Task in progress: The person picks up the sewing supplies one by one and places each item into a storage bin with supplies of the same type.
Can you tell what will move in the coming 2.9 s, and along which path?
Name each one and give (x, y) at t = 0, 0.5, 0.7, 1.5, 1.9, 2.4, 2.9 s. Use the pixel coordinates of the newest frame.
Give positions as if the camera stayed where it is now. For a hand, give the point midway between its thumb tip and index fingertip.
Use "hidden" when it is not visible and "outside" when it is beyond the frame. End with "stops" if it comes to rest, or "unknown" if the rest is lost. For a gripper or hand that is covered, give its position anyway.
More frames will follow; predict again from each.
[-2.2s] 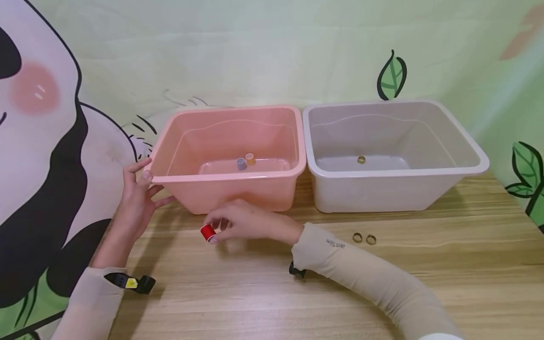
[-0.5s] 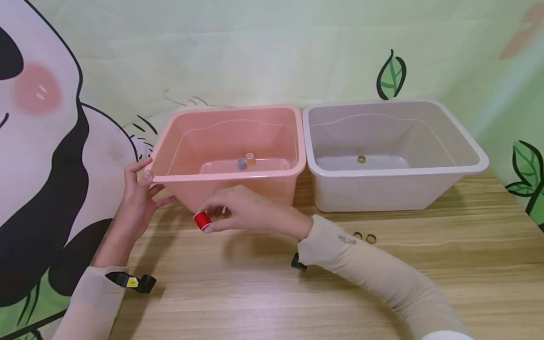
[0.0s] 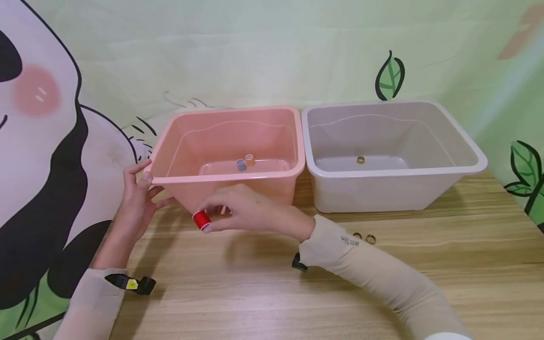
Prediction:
red thread spool: (201, 219) (203, 216) (204, 214) (205, 198) (208, 192) (210, 177) (210, 160)
right hand: (204, 220) (206, 218) (207, 215) (208, 202) (212, 195) (212, 183) (215, 168)

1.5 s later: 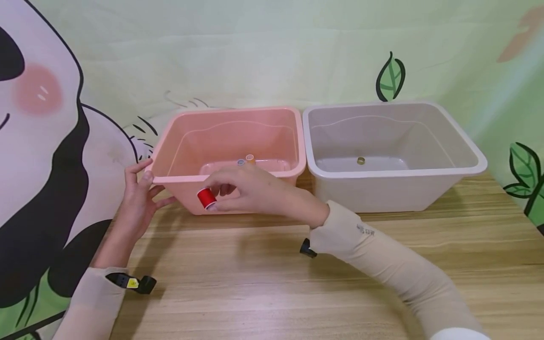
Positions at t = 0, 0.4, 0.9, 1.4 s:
red thread spool: (207, 197) (210, 191) (211, 177) (211, 160)
right hand: (209, 201) (213, 195) (214, 183) (217, 168)

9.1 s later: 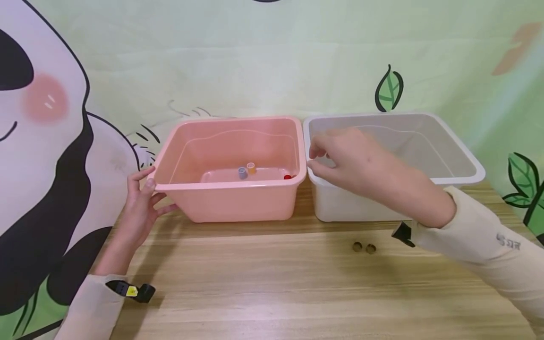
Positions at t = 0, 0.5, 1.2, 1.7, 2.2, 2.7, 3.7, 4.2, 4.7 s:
right hand: (307, 162) (305, 180) (316, 215) (334, 226) (346, 231) (356, 236) (364, 240) (361, 243) (360, 244)

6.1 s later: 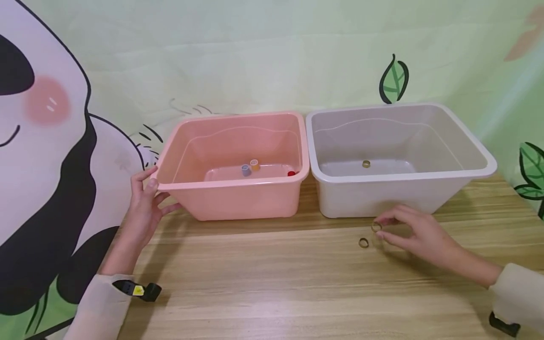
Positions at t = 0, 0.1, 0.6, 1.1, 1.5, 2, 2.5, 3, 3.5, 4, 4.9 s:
brass thimble ring: (376, 228) (375, 227) (373, 227) (375, 225) (376, 224) (379, 220) (382, 213) (384, 205) (388, 192) (397, 178) (398, 153)
right hand: (366, 225) (366, 224) (364, 224) (365, 224) (364, 223) (367, 219) (373, 213) (371, 206) (376, 194) (387, 182) (390, 159)

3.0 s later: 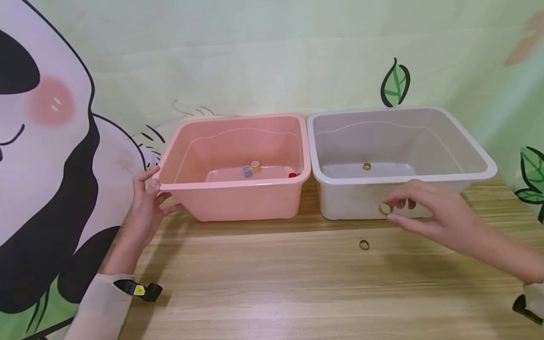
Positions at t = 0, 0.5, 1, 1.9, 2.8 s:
brass thimble ring: (385, 208) (389, 195) (398, 181) (400, 156) (407, 129)
right hand: (372, 208) (377, 196) (388, 184) (391, 162) (394, 135)

